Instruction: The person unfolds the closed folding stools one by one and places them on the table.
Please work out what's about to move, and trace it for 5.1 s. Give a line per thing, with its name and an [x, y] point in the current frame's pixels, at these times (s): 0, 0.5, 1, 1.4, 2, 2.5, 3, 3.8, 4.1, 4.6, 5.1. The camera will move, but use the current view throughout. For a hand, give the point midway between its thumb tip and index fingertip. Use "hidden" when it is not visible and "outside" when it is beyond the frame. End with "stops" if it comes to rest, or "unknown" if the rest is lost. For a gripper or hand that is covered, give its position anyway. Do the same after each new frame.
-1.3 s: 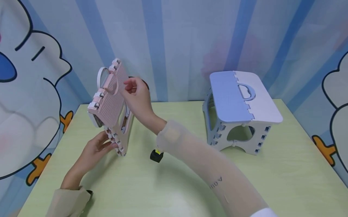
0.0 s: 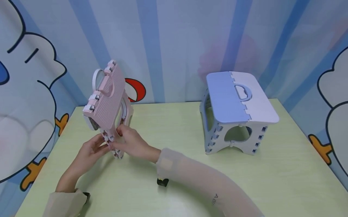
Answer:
pink and white folding stool: [109, 110] [109, 110] [109, 110] [111, 109] [113, 109] [115, 109] [117, 109] [122, 110] [123, 110] stops
right hand: [116, 136] [116, 136] [117, 135] [119, 133] [124, 135] [128, 135] [132, 134] [140, 134] [143, 133] [144, 133] [147, 133]

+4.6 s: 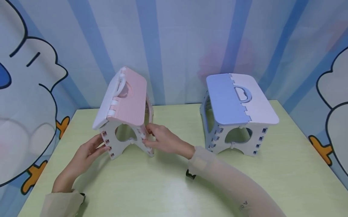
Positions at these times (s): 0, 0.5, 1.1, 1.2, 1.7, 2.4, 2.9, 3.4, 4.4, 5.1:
left hand: [114, 136] [114, 137] [114, 137] [114, 137] [114, 137] [97, 125] [97, 111] [113, 103] unknown
right hand: [145, 135] [148, 135] [150, 135] [151, 135] [151, 135] [157, 116] [153, 95] [141, 95] [138, 96] [138, 97]

